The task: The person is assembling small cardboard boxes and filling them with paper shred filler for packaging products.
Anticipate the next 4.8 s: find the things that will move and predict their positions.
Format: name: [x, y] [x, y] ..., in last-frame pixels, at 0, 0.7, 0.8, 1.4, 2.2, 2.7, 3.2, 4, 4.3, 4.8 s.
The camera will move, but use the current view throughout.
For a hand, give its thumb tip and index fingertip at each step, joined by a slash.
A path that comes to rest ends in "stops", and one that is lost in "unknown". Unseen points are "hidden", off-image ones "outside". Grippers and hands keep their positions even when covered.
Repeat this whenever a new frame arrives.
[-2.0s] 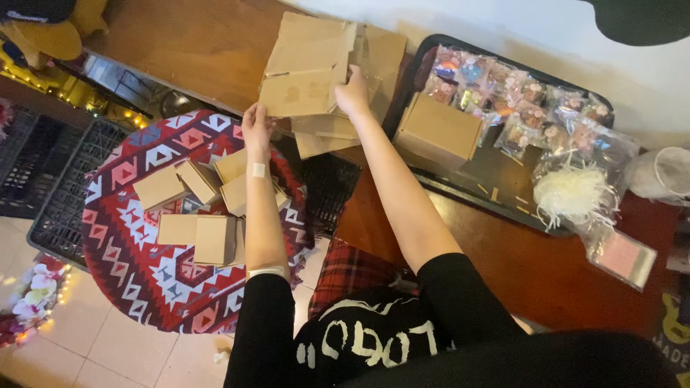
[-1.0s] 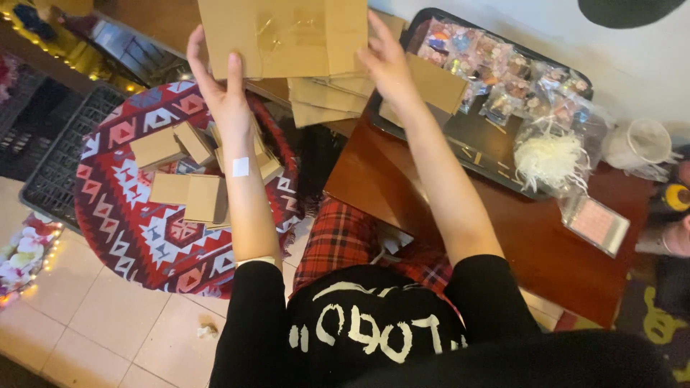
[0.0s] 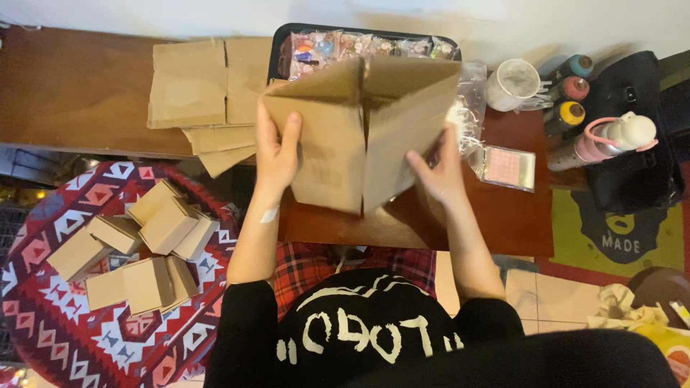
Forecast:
large cardboard carton: [361, 135] [393, 198] [401, 208] [376, 197] [348, 200] [339, 199] [337, 197] [345, 211] [370, 203] [355, 196]
left hand: [295, 113]/[280, 83] [363, 255]/[339, 166] [364, 262]/[341, 176] [332, 233]/[348, 186] [321, 242]/[325, 202] [328, 253]/[321, 217] [317, 247]/[311, 208] [275, 190]/[299, 176] [304, 174]/[309, 189] [324, 232]/[295, 166]
right hand: [404, 155]/[424, 122] [410, 252]/[463, 193] [410, 252]/[468, 192] [400, 238]/[427, 196] [373, 222]/[366, 183] [367, 211]/[358, 186] [431, 192]/[440, 149] [404, 203]/[396, 191] [416, 174]/[425, 143] [413, 182]/[428, 146]

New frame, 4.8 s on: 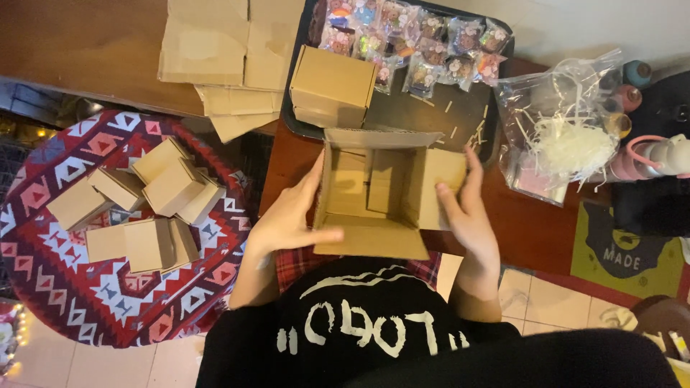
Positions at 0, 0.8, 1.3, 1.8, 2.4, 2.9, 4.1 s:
large cardboard carton: [383, 192] [373, 183] [386, 178] [399, 194] [415, 194] [440, 177] [478, 118]
left hand: [348, 229]/[325, 153] [329, 209]/[293, 180] [338, 231]/[339, 171] [354, 242]/[352, 191] [381, 232]/[368, 189] [406, 237]/[398, 174] [416, 189]/[399, 162]
right hand: [444, 184]/[467, 147] [409, 201]/[419, 151] [406, 192]/[419, 150] [425, 201]/[436, 161] [420, 189]/[426, 144] [423, 225]/[428, 176] [473, 234]/[489, 222]

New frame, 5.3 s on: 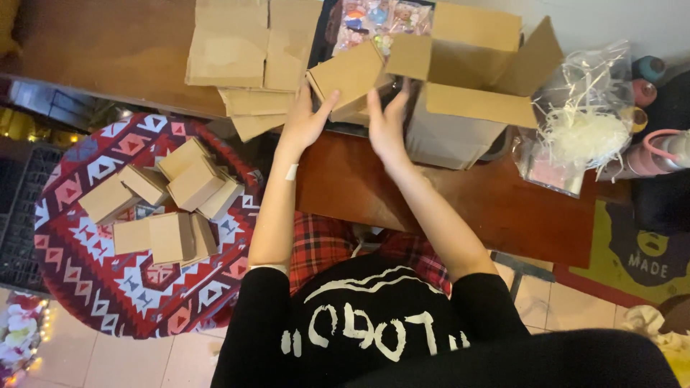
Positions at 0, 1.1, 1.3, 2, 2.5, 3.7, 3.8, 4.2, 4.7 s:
small closed cardboard box: [349, 80] [135, 214] [150, 229] [110, 233] stops
yellowish packing tape roll: hidden hidden hidden hidden [667, 338] [667, 338] outside outside outside
left hand: [336, 94]/[308, 71] [119, 235]/[110, 247] [134, 240]/[115, 249] [154, 198]/[132, 191] [317, 174]/[320, 154] [664, 240]/outside [667, 242]/outside [674, 261]/outside outside
right hand: [369, 92]/[405, 67] [138, 204]/[153, 173] [150, 217]/[163, 196] [182, 211]/[187, 183] [298, 186]/[300, 144] [664, 246]/[665, 236] outside outside outside

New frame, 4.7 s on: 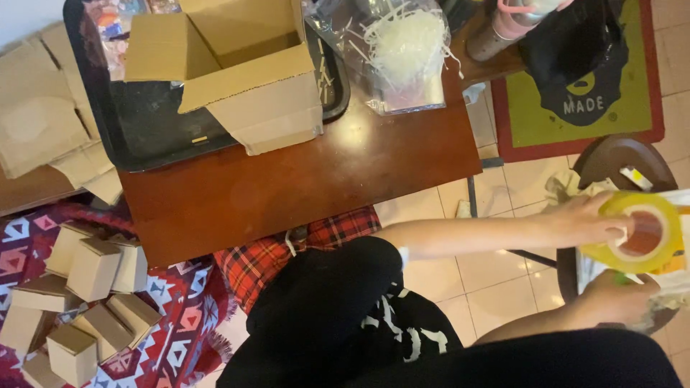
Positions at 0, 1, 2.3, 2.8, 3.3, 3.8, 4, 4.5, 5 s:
large cardboard carton: [239, 65] [239, 65] [264, 115] [230, 185] [263, 203] [255, 210] [255, 211] [255, 216] [277, 224]
yellowish packing tape roll: [634, 232] [47, 245] [61, 192] stops
green-handled scissors: [627, 279] [147, 224] hidden [117, 199] stops
left hand: [623, 236]/[618, 204] [101, 278]/[62, 256] [153, 230]/[175, 199] [149, 289]/[144, 263] [177, 284]/[179, 256] [169, 289]/[165, 253] [175, 293]/[173, 250] [204, 290]/[200, 266] [205, 309]/[198, 284]
right hand: [624, 279]/[637, 277] [177, 247]/[153, 208] [239, 203]/[260, 135] [283, 191]/[264, 180] [271, 209]/[255, 196] [277, 209]/[265, 198] [274, 218]/[263, 205] [240, 238]/[232, 215] [265, 239]/[261, 216]

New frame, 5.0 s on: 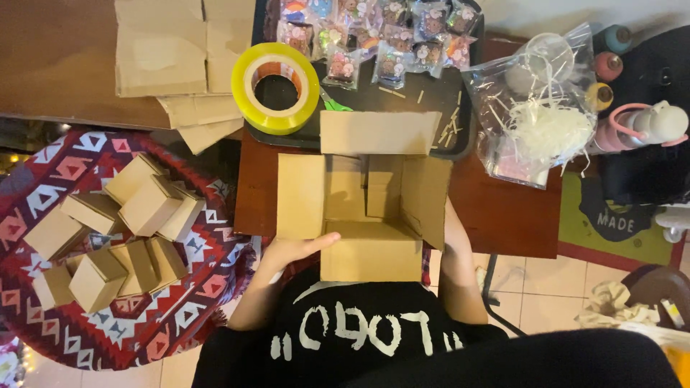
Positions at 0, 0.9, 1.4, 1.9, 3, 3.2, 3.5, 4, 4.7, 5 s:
large cardboard carton: [369, 196] [386, 203] [404, 208] [403, 193] [388, 165] [394, 167] [400, 198] [402, 199] [381, 196] [371, 204]
left hand: [335, 236]/[329, 213] [342, 232]/[345, 212] [365, 239]/[366, 212] [379, 251]/[357, 171] [347, 220]/[351, 197] [362, 224]/[344, 160] [357, 250]/[322, 175] [329, 210]/[340, 150] [360, 254]/[335, 154] [350, 247]/[342, 187]
right hand: [412, 196]/[408, 176] [444, 201]/[446, 178] [438, 198]/[437, 177] [424, 201]/[419, 180] [400, 247]/[435, 198] [413, 235]/[451, 190] [436, 266]/[475, 206] [443, 198]/[460, 153] [411, 218]/[424, 170] [400, 222]/[404, 174]

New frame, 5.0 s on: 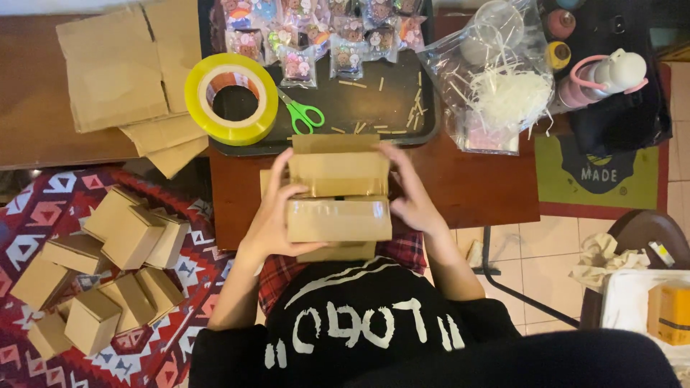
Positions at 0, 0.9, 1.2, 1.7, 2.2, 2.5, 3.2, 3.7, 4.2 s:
large cardboard carton: [339, 197] [344, 202] [349, 202] [346, 199] [347, 205] [347, 203] [349, 216] stops
yellowish packing tape roll: [231, 99] [231, 99] [231, 99] [231, 99] [231, 99] [234, 93] [319, 170] [345, 180] [311, 155]
left hand: [329, 243]/[309, 184] [333, 250]/[319, 198] [323, 262]/[329, 198] [334, 228]/[326, 200] [280, 147]/[256, 114] [274, 127]/[250, 111] [327, 241]/[313, 199] [346, 242]/[316, 168] [280, 195]/[270, 153]
right hand: [373, 210]/[369, 161] [402, 169]/[417, 147] [362, 232]/[359, 186] [364, 223]/[345, 179] [304, 202]/[302, 186] [307, 196]/[308, 188] [348, 155]/[348, 100] [348, 149]/[381, 103] [352, 161]/[358, 112]

